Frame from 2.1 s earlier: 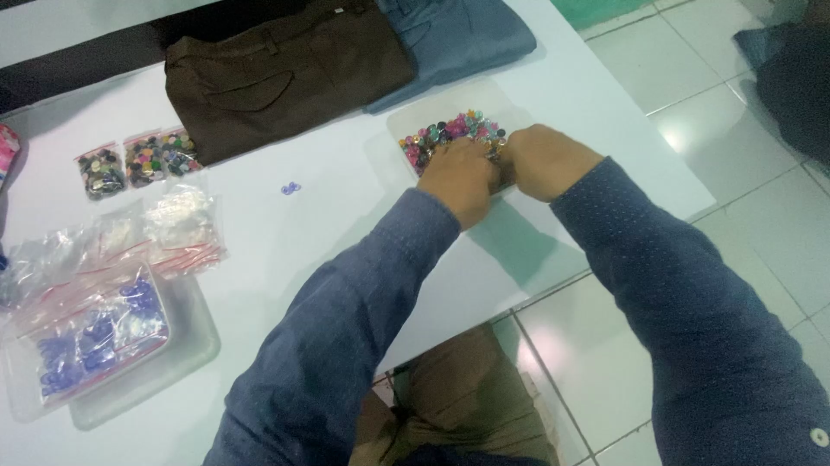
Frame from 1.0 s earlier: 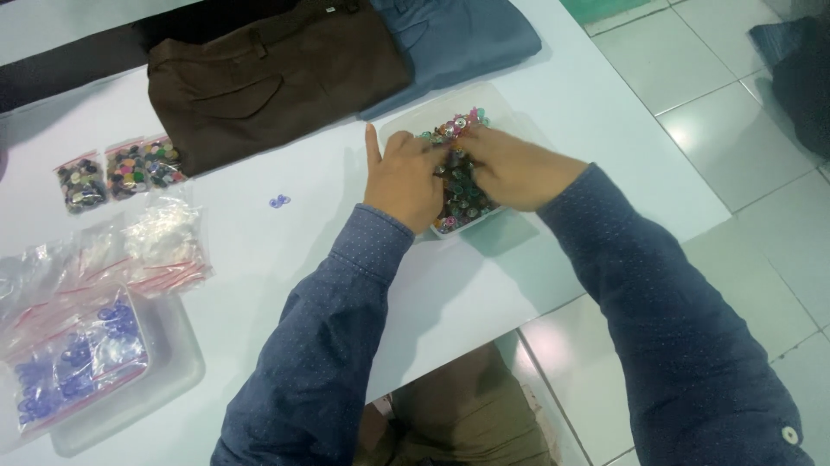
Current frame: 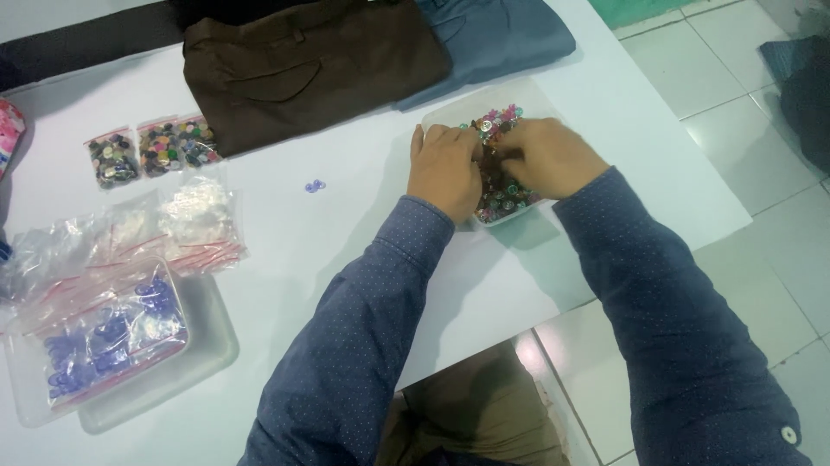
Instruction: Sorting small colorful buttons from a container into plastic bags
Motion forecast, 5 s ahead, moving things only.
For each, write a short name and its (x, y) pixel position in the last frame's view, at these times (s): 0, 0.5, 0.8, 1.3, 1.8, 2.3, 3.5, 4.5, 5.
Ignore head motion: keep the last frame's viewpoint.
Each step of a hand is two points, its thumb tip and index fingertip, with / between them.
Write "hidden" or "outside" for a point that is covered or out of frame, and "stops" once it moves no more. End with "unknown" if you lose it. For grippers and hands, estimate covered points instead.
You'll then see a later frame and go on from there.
left hand: (468, 164)/(477, 164) (470, 154)/(485, 150) (471, 156)/(484, 152) (473, 158)/(486, 155) (481, 162)/(494, 137) (492, 148)/(495, 129) (477, 153)/(483, 139) (464, 128)/(475, 127) (447, 147)/(463, 152)
right hand: (505, 160)/(497, 154) (527, 160)/(521, 144) (520, 154)/(507, 147) (527, 154)/(507, 140) (510, 161)/(503, 146) (500, 144)/(497, 136) (515, 151)/(513, 146) (546, 142)/(504, 139) (522, 145)/(482, 135)

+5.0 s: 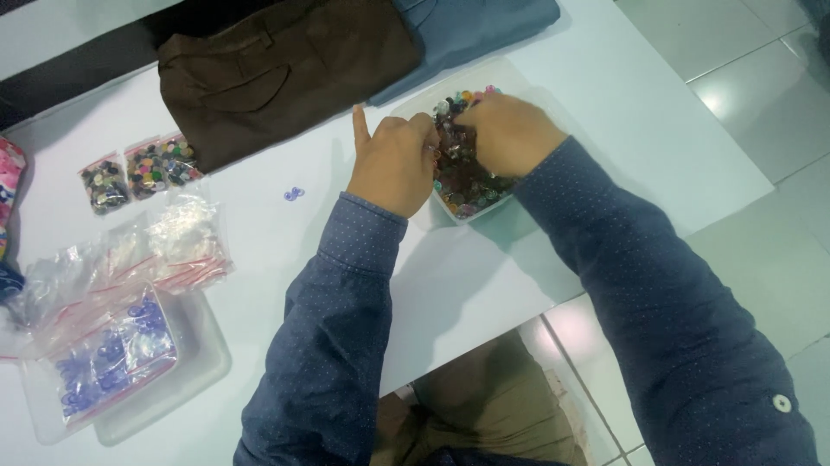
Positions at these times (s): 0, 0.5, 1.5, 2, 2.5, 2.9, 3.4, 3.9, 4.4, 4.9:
translucent purple button: hidden hidden hidden hidden hidden hidden (442, 148) (304, 217) (305, 210) (286, 203)
left hand: (410, 149)/(428, 153) (432, 158)/(453, 157) (448, 167)/(461, 161) (441, 171)/(453, 161) (448, 173)/(458, 172) (462, 165)/(471, 157) (428, 159)/(434, 145) (288, 220)/(287, 210) (282, 230)/(279, 221) (275, 219)/(274, 213)
right hand: (493, 137)/(453, 130) (532, 129)/(506, 139) (501, 148)/(485, 146) (505, 152)/(485, 141) (497, 161)/(485, 154) (490, 147)/(481, 140) (455, 149)/(446, 139) (297, 225)/(278, 216) (295, 219)/(290, 213) (285, 211)/(283, 207)

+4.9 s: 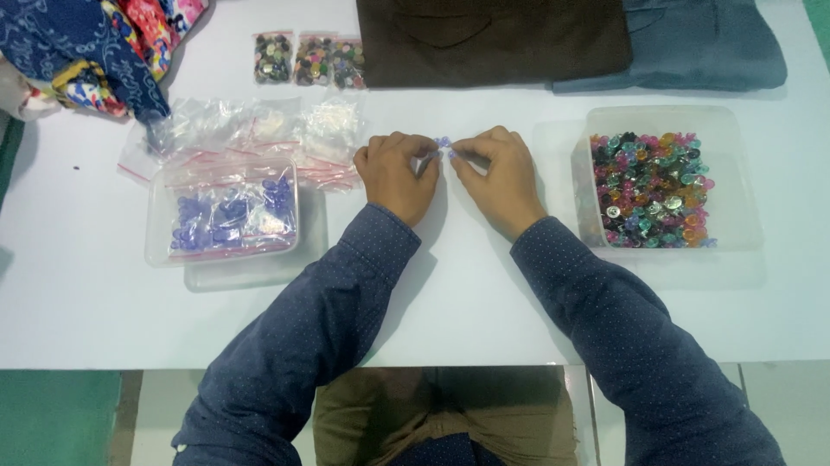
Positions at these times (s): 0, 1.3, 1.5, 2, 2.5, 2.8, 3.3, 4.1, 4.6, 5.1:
left hand: (432, 160)/(433, 154) (475, 180)/(488, 165) (555, 197)/(583, 183) (617, 226)/(628, 207) (619, 200)/(625, 190) (617, 199)/(620, 205) (633, 179)/(643, 173) (658, 165)/(674, 159) (620, 189)/(633, 179) (616, 156)/(625, 151)
right hand: (456, 158)/(454, 153) (500, 206)/(493, 184) (639, 215)/(621, 208) (690, 212)/(663, 194) (700, 189)/(680, 170) (733, 175)/(718, 155) (688, 186)/(699, 173) (706, 173)/(682, 163) (674, 232)/(661, 232) (709, 188)/(693, 171)

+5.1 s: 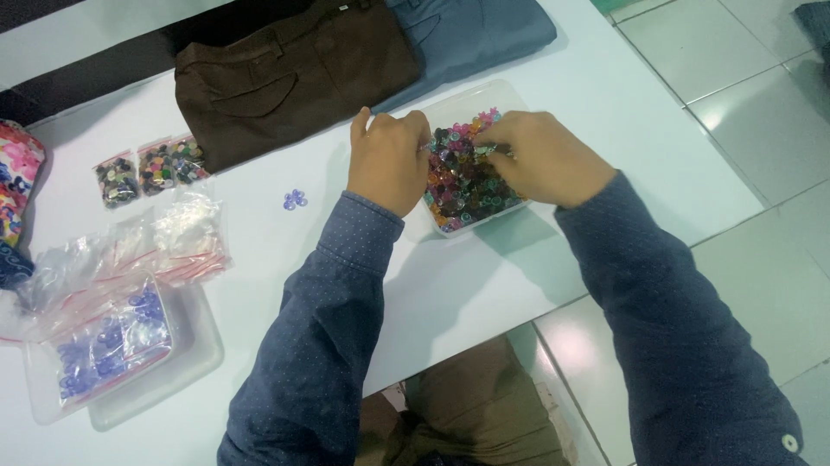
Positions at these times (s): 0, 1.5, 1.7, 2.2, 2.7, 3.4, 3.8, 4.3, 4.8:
translucent purple button: hidden hidden hidden (395, 172) (313, 223) (284, 215) (285, 218) (292, 215) (292, 215)
translucent purple button: hidden hidden hidden (451, 147) (336, 214) (290, 214) (294, 210) stops
left hand: (418, 153)/(421, 145) (442, 185)/(450, 164) (444, 176)/(452, 165) (388, 183)/(388, 171) (305, 233)/(298, 221) (275, 227)/(273, 221) (272, 227)/(266, 221) (271, 225)/(266, 217) (270, 226)/(267, 212)
right hand: (488, 152)/(476, 142) (489, 133)/(490, 143) (485, 139)/(484, 148) (454, 153)/(447, 151) (329, 235)/(312, 216) (280, 223)/(274, 218) (282, 219)/(275, 211) (285, 218)/(278, 213) (288, 216)/(281, 209)

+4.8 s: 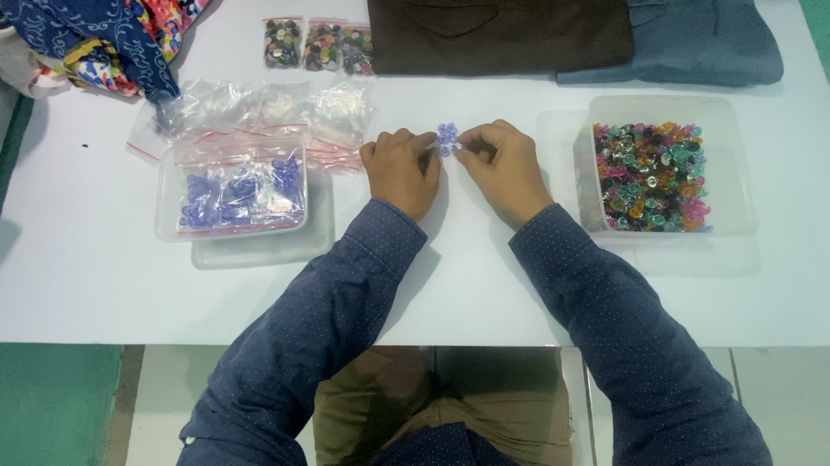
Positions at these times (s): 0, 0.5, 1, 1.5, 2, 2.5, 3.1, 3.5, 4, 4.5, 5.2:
left hand: (431, 154)/(432, 140) (436, 154)/(432, 140) (472, 192)/(488, 167) (602, 193)/(624, 163) (618, 176)/(630, 164) (643, 154)/(644, 153) (608, 156)/(632, 149) (615, 154)/(636, 148) (643, 165)/(654, 152) (618, 146)/(625, 140) (637, 148)/(643, 145)
right hand: (463, 153)/(460, 143) (465, 159)/(464, 145) (494, 190)/(486, 173) (676, 176)/(690, 153) (733, 204)/(697, 176) (741, 204)/(725, 181) (636, 192)/(630, 181) (688, 166)/(680, 156) (681, 157)/(678, 126) (652, 174)/(652, 168) (665, 188)/(657, 168)

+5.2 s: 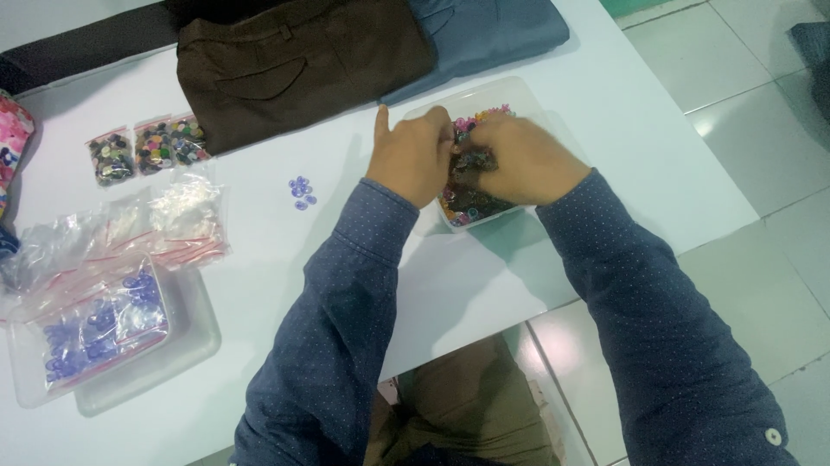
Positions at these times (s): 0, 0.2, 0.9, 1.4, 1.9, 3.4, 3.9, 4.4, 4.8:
translucent purple button: hidden hidden hidden hidden hidden hidden (462, 137) (436, 144) (360, 189)
translucent purple button: hidden hidden hidden hidden hidden hidden (473, 138) (449, 143) (371, 180)
left hand: (444, 144)/(449, 139) (438, 146)/(442, 141) (433, 159)/(446, 153) (445, 156)/(449, 154) (447, 156)/(451, 154) (443, 156)/(452, 150) (459, 143)/(462, 130) (434, 151)/(439, 134) (357, 194)/(356, 182)
right hand: (477, 172)/(467, 155) (448, 195)/(456, 160) (502, 130)/(511, 144) (496, 149)/(488, 145) (495, 136)/(483, 135) (490, 154)/(477, 143) (476, 149)/(471, 132) (451, 152)/(446, 136) (378, 189)/(365, 175)

